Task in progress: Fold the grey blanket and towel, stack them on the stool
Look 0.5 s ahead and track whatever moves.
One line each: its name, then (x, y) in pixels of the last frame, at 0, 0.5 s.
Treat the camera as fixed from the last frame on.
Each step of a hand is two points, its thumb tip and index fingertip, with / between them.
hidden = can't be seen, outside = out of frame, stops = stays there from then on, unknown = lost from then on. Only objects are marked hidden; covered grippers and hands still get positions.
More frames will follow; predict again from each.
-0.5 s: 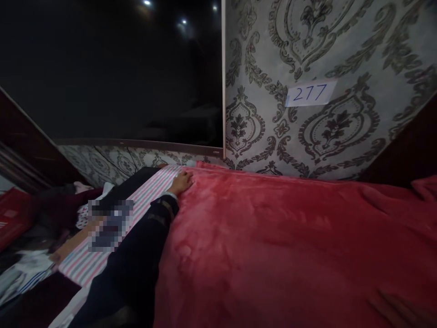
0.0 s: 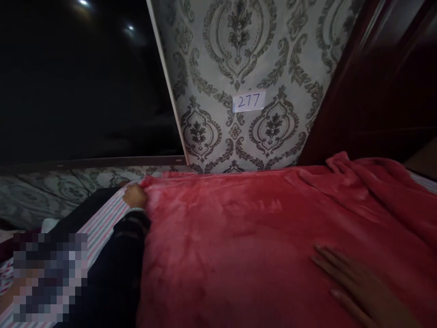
red fleece blanket: (287, 241) (275, 245)
left hand: (143, 190)/(140, 189) (208, 201)/(208, 191)
right hand: (337, 293)/(314, 260) (324, 280)/(307, 250)

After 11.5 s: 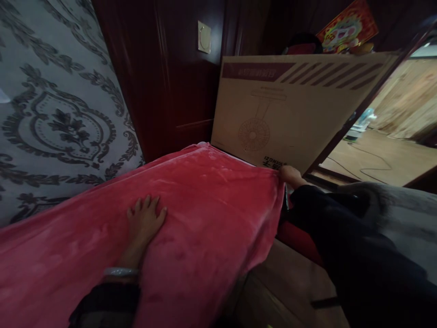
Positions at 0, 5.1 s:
red fleece blanket: (157, 232) (142, 276)

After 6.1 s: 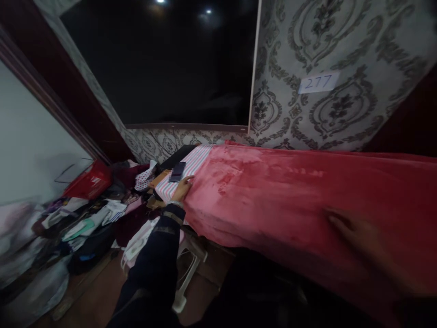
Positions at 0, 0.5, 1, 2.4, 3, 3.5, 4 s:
red fleece blanket: (335, 205) (344, 206) (338, 203) (349, 210) (344, 210) (337, 212) (336, 215)
left hand: (195, 182)/(194, 177) (198, 182)/(197, 177) (199, 181)/(200, 177) (192, 167)/(192, 165) (186, 151)/(188, 148) (187, 148)/(190, 146) (184, 142)/(183, 143)
right hand: (331, 216)/(325, 212) (308, 201)/(303, 200) (302, 205)/(298, 204) (302, 205)/(299, 198) (289, 203)/(289, 191) (309, 192)/(304, 195) (331, 171)/(327, 173)

